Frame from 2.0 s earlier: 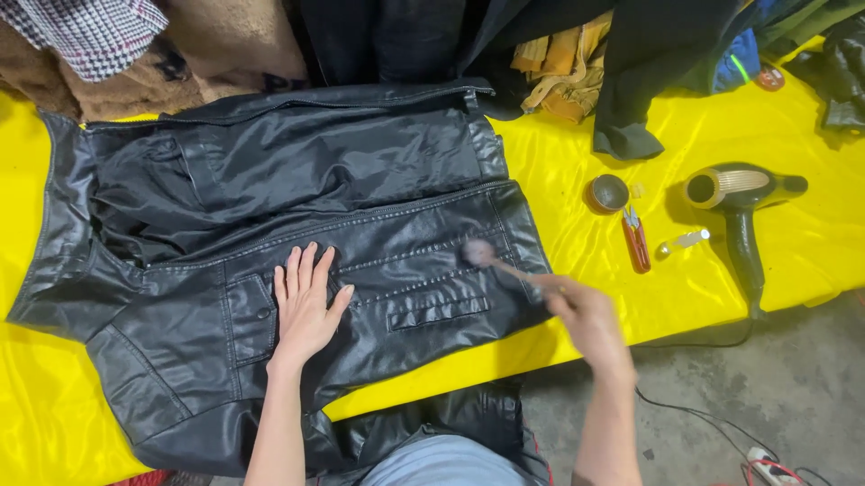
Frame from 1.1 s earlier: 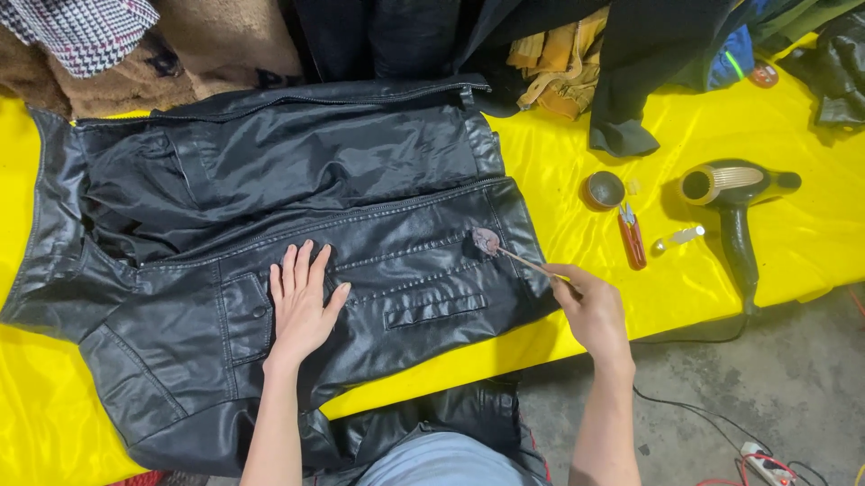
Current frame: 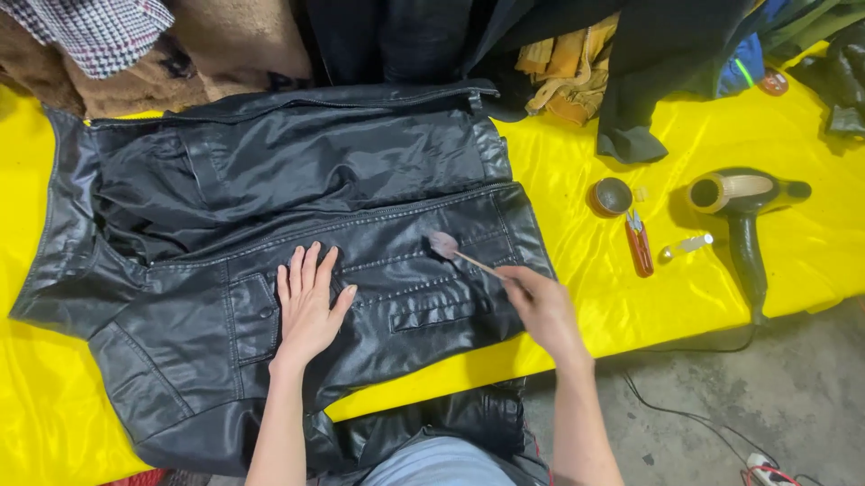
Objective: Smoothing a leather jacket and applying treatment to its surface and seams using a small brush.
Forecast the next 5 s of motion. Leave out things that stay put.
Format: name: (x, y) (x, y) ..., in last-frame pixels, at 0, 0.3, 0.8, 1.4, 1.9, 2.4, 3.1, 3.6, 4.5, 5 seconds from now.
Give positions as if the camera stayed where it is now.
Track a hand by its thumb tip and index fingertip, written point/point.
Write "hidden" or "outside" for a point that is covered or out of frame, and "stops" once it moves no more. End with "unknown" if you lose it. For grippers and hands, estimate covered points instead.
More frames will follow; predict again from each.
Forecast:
wooden-handled dauber brush with fluffy head: (480, 266) (485, 254) (459, 249) (494, 245) (513, 233) (501, 242) (502, 258) (514, 272) (517, 271) (532, 266)
right hand: (510, 286)/(498, 272) (512, 279)/(500, 264) (481, 276)/(472, 256) (514, 268)/(502, 250) (531, 265)/(520, 242) (520, 270)/(507, 252) (529, 284)/(513, 267) (549, 294)/(531, 279) (544, 298)/(530, 279) (562, 296)/(547, 274)

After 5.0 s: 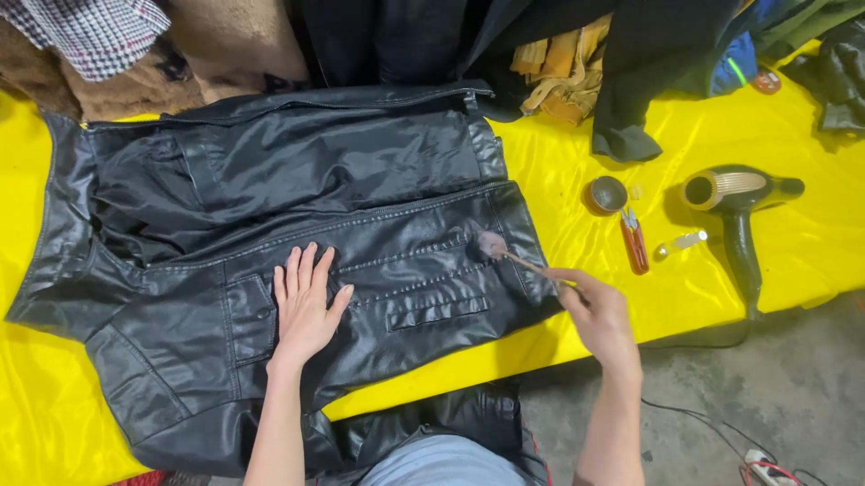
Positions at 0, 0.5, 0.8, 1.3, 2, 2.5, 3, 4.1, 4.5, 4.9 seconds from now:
wooden-handled dauber brush with fluffy head: (528, 266) (525, 267) (476, 277) (509, 272) (486, 280) (480, 283) (505, 279) (494, 247) stops
right hand: (558, 295)/(543, 274) (554, 295)/(539, 277) (510, 301)/(496, 285) (539, 298)/(524, 281) (524, 297)/(508, 281) (519, 301)/(501, 288) (542, 299)/(524, 283) (506, 280)/(493, 257) stops

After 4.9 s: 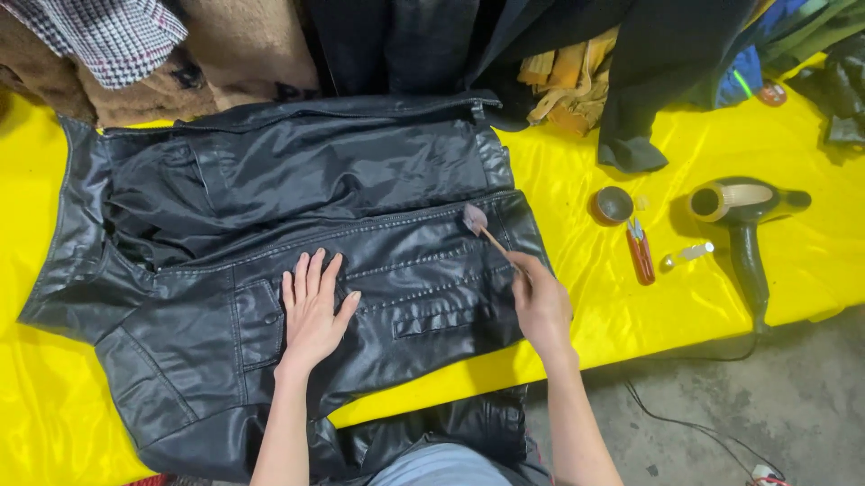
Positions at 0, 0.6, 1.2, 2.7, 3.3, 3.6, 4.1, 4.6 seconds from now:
wooden-handled dauber brush with fluffy head: (500, 248) (464, 268) (507, 246) (625, 243) (621, 229) (492, 249) (502, 248) (475, 249)
right hand: (514, 282)/(500, 258) (486, 295)/(472, 274) (526, 279)/(514, 252) (626, 257)/(622, 240) (623, 255)/(619, 235) (505, 273)/(493, 253) (511, 275)/(498, 252) (494, 276)/(483, 254)

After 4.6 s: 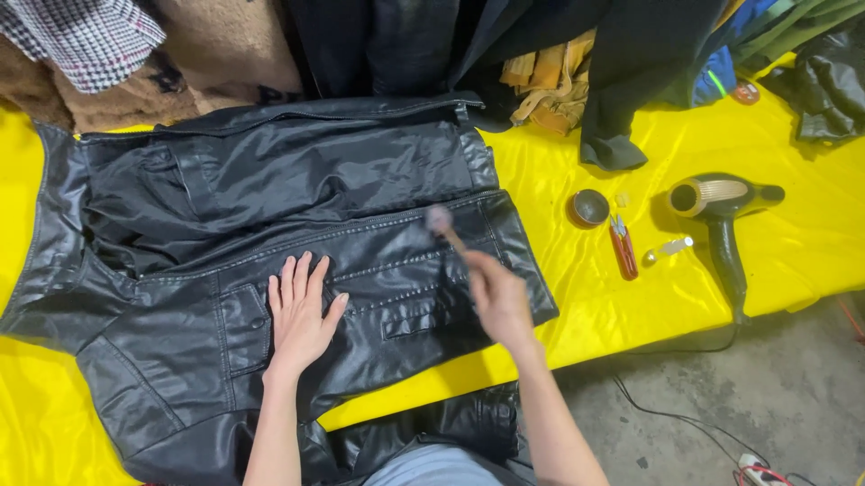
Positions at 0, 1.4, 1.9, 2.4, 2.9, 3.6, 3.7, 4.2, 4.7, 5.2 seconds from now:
wooden-handled dauber brush with fluffy head: (461, 250) (449, 265) (453, 262) (472, 258) (482, 254) (452, 249) (453, 257) (472, 255) (606, 238) (600, 240)
right hand: (480, 275)/(469, 254) (474, 289)/(459, 270) (479, 284)/(460, 265) (492, 279)/(477, 260) (503, 278)/(484, 259) (472, 275)/(460, 254) (478, 281)/(462, 261) (495, 276)/(478, 259) (615, 256)/(608, 241) (608, 258)/(603, 243)

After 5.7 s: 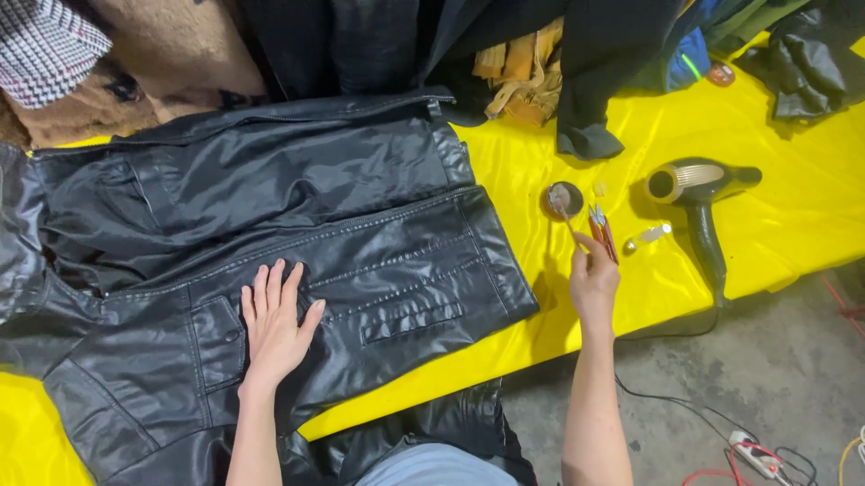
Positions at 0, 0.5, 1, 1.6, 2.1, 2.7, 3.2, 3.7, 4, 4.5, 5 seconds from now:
wooden-handled dauber brush with fluffy head: (574, 235) (456, 246) (437, 249) (436, 249) (434, 270) (437, 253) (469, 244) (481, 250) (445, 262) (457, 257) (465, 252)
right hand: (587, 252)/(579, 235) (472, 274)/(460, 253) (451, 272)/(442, 250) (443, 275)/(428, 256) (447, 295)/(432, 273) (447, 280)/(435, 258) (475, 275)/(463, 250) (492, 281)/(478, 255) (463, 286)/(447, 264) (471, 285)/(455, 262) (479, 282)/(462, 260)

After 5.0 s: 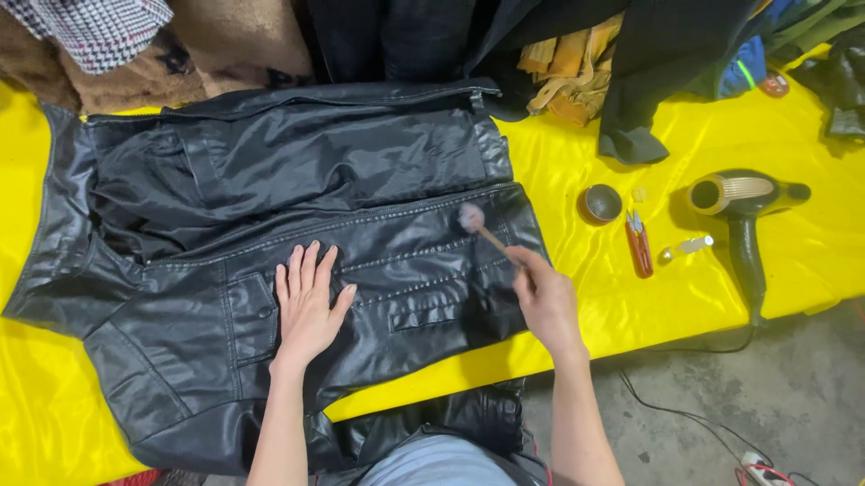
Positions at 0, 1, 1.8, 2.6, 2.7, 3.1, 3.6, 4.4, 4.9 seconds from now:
wooden-handled dauber brush with fluffy head: (500, 246) (491, 240) (585, 226) (603, 245) stops
small clear spray bottle: (696, 244) (696, 244) (696, 244) (696, 244) (696, 244) (716, 239) (465, 253) (479, 222) (445, 239)
right hand: (515, 277)/(499, 253) (502, 276)/(490, 249) (596, 260)/(588, 234) (691, 254)/(738, 243) (702, 240)/(757, 238) (697, 229)/(715, 223) (454, 261)/(457, 238) (468, 223)/(469, 209) (434, 243)/(435, 228)

